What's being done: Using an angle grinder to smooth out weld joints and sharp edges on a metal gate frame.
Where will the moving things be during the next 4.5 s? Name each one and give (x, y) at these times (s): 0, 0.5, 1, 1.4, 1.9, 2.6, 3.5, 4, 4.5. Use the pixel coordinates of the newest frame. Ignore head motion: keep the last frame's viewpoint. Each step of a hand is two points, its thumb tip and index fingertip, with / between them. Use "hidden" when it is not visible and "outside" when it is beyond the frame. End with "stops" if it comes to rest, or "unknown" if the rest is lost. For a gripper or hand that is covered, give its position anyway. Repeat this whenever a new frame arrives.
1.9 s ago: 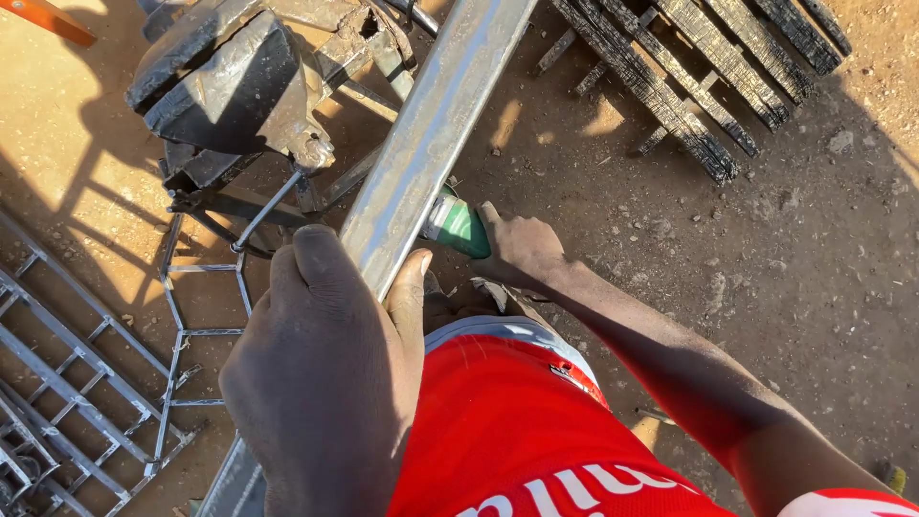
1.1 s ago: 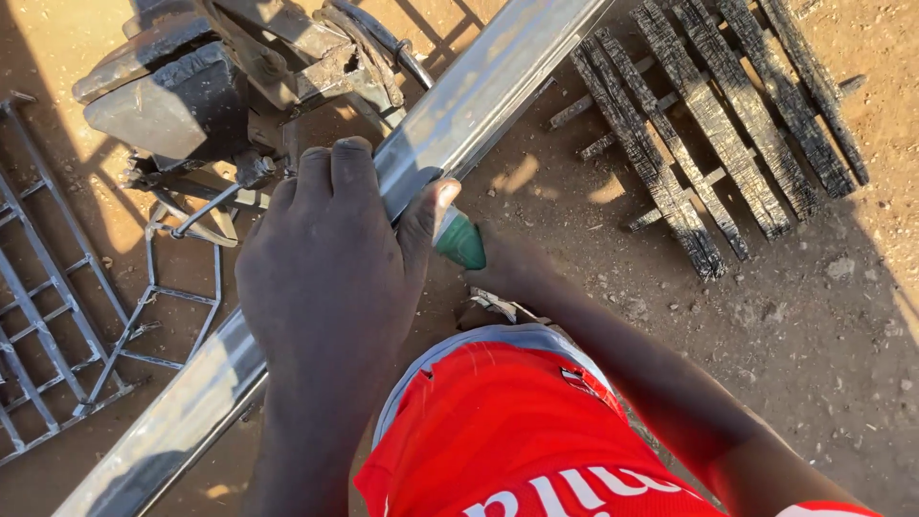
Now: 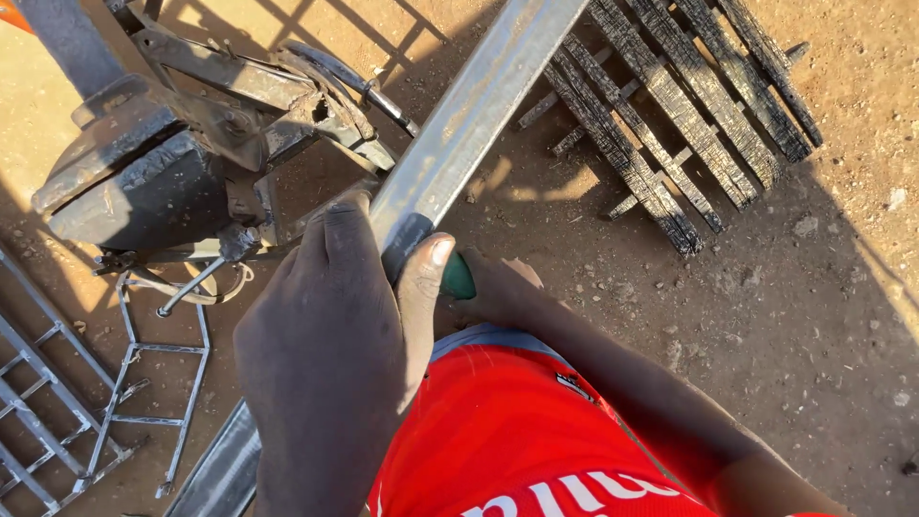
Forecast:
green angle grinder: (458, 276) (490, 207) (522, 162) (568, 117) (589, 88) (622, 69) (643, 34) (631, 63) (666, 9)
left hand: (443, 249)/(362, 210) (440, 242)/(357, 214) (558, 75)/(465, 106) outside outside outside outside outside outside
right hand: (446, 310)/(453, 253) (484, 240)/(506, 189) (533, 194)/(534, 150) (578, 148)/(574, 102) (598, 119)/(604, 84) (616, 92)/(628, 55) (645, 65)/(653, 29) (630, 88)/(624, 52) (657, 39)/outside

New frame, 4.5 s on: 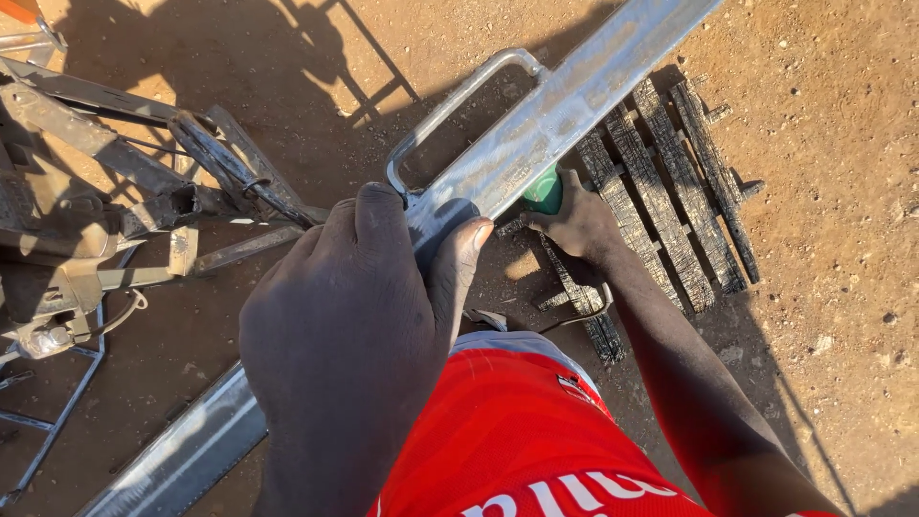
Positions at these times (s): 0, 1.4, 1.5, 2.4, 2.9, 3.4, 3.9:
green angle grinder: (543, 191) (564, 177) (569, 167) (526, 202) (519, 223) (519, 226) (528, 220)
left hand: (474, 225)/(394, 251) (476, 227)/(396, 257) (480, 224)/(398, 255) (478, 218)/(397, 245) (488, 236)/(405, 264) (498, 243)/(407, 272) (493, 250)/(410, 273)
right hand: (525, 221)/(557, 174) (552, 171)/(584, 138) (550, 183)/(584, 138) (509, 232)/(543, 195) (507, 250)/(531, 205) (505, 253)/(525, 217) (513, 247)/(538, 198)

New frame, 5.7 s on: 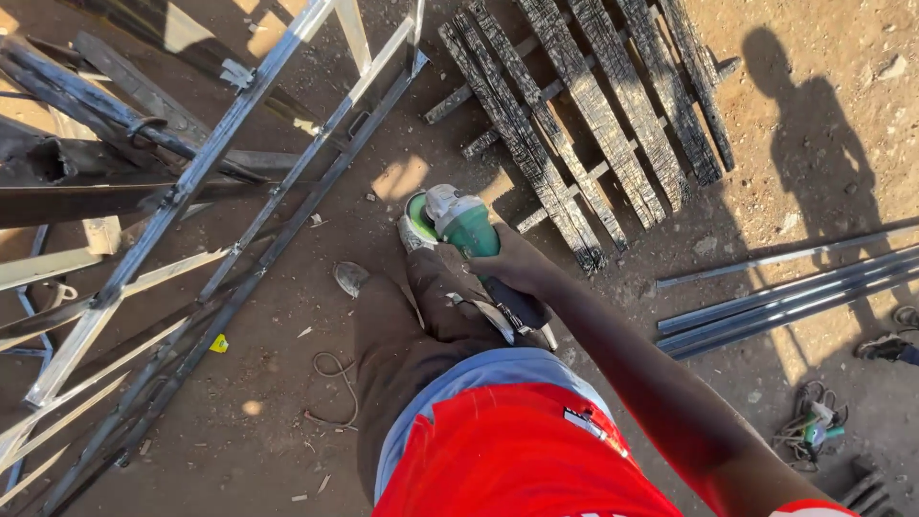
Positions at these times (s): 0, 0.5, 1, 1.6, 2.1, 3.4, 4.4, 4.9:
green angle grinder: (470, 233) (425, 239) (428, 210) (416, 78) (410, 46) (389, 94) (376, 103) (363, 127)
right hand: (461, 269)/(478, 244) (419, 258)/(425, 253) (412, 219)/(413, 215) (410, 106)/(425, 83) (401, 72)/(418, 62) (394, 122)/(404, 91) (376, 138)/(393, 112) (364, 160)/(378, 129)

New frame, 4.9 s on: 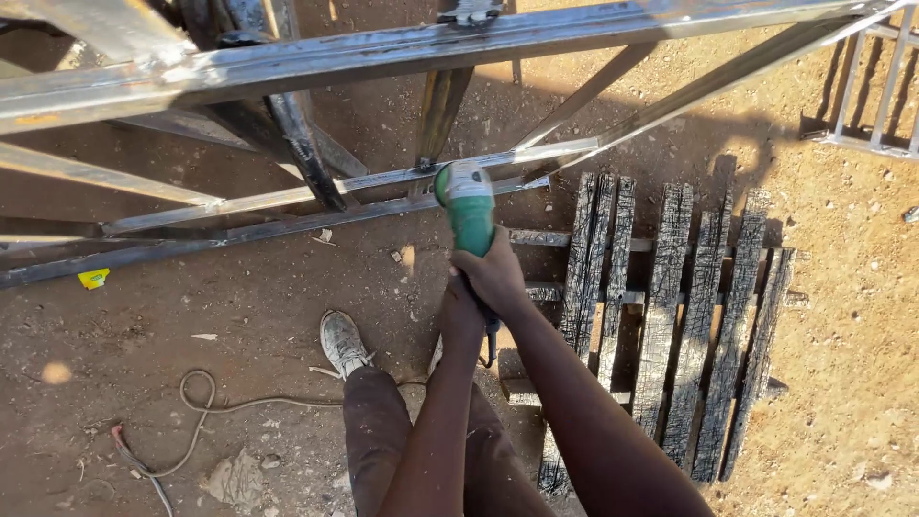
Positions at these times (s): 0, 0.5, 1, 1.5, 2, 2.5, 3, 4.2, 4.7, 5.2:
green angle grinder: (471, 218) (477, 230) (478, 215) (440, 219) (391, 227) (396, 228) (334, 244) (252, 252) (228, 262) (205, 264)
left hand: (452, 266)/(478, 280) (455, 273)/(481, 297) (457, 263)/(480, 283) (426, 268)/(455, 284) (373, 282)/(413, 294) (372, 277)/(401, 297) (325, 296)/(363, 306) (249, 313)/(296, 322) (202, 324)/(270, 334) (191, 322)/(255, 324)
right hand: (447, 255)/(483, 231) (457, 261)/(490, 248) (460, 250)/(493, 235) (424, 255)/(459, 231) (386, 262)/(420, 234) (370, 261)/(416, 241) (322, 281)/(360, 254) (242, 297)/(284, 262) (229, 302)/(271, 259) (199, 309)/(244, 260)

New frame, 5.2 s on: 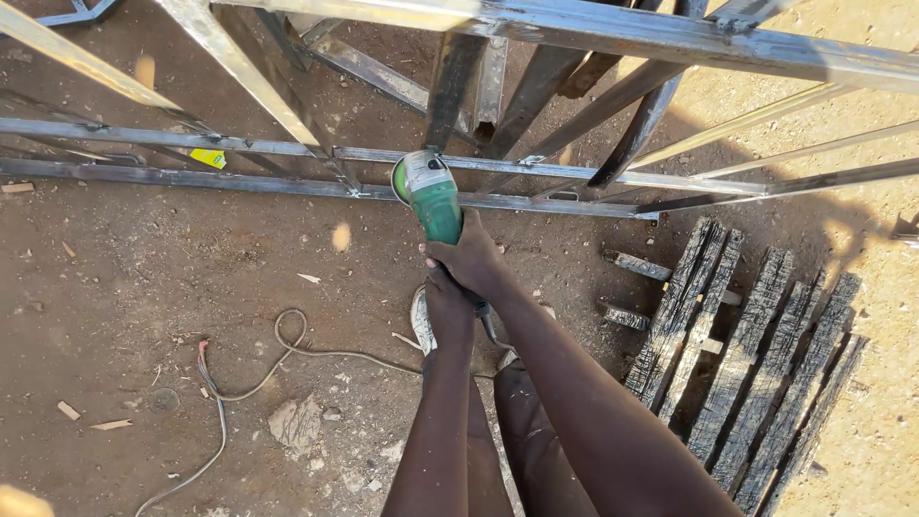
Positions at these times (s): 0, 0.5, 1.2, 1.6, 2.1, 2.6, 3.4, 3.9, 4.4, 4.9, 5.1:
green angle grinder: (438, 210) (449, 211) (526, 217) (498, 215) (428, 209) (372, 191) (354, 189) (387, 214) (444, 214) (473, 202) (456, 205)
left hand: (427, 257)/(457, 276) (431, 256)/(461, 279) (501, 261)/(514, 291) (480, 263)/(502, 291) (413, 256)/(448, 274) (352, 246)/(399, 263) (319, 242)/(370, 262) (358, 263)/(396, 285) (419, 259)/(446, 288) (448, 247)/(478, 281) (439, 253)/(468, 277)
right hand: (424, 249)/(457, 216) (433, 247)/(467, 218) (505, 247)/(536, 233) (480, 251)/(512, 228) (404, 249)/(439, 221) (350, 227)/(399, 200) (334, 223)/(388, 201) (364, 247)/(411, 223) (417, 244)/(459, 225) (448, 233)/(484, 217) (439, 243)/(472, 223)

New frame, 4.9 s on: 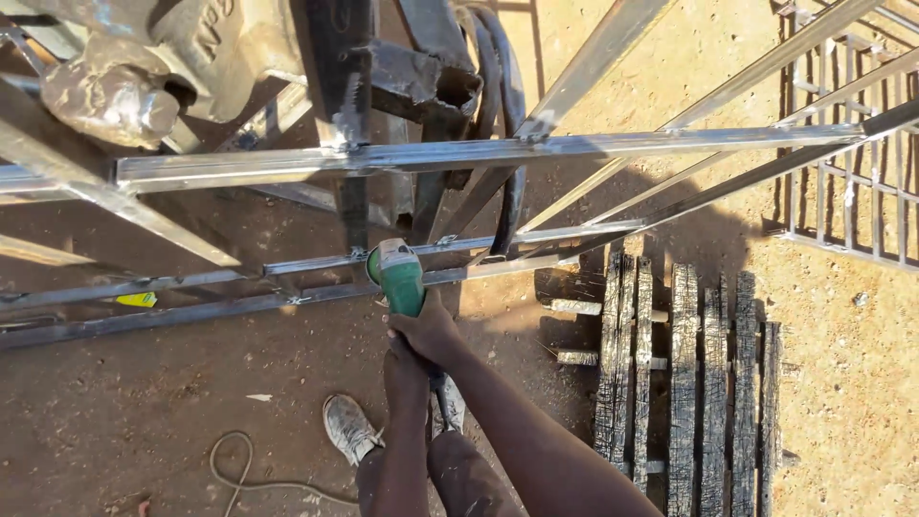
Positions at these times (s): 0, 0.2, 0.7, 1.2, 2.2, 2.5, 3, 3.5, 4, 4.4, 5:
green angle grinder: (404, 286) (390, 292) (410, 293) (371, 315) (313, 310) (341, 314) (418, 297) (362, 308) (239, 364) (198, 326) (187, 300)
left hand: (389, 332)/(425, 356) (382, 339)/(415, 354) (397, 338)/(427, 364) (360, 347)/(402, 363) (300, 359)/(345, 359) (320, 362)/(361, 372) (393, 340)/(419, 365) (351, 356)/(390, 367) (213, 428)/(266, 422) (146, 380)/(192, 400) (130, 343)/(172, 378)
right hand: (387, 319)/(418, 296) (380, 330)/(408, 305) (394, 328)/(423, 307) (358, 338)/(386, 312) (300, 346)/(340, 309) (327, 344)/(368, 313) (396, 327)/(433, 309) (353, 344)/(384, 314) (218, 406)/(272, 358) (160, 362)/(232, 337) (138, 334)/(205, 317)

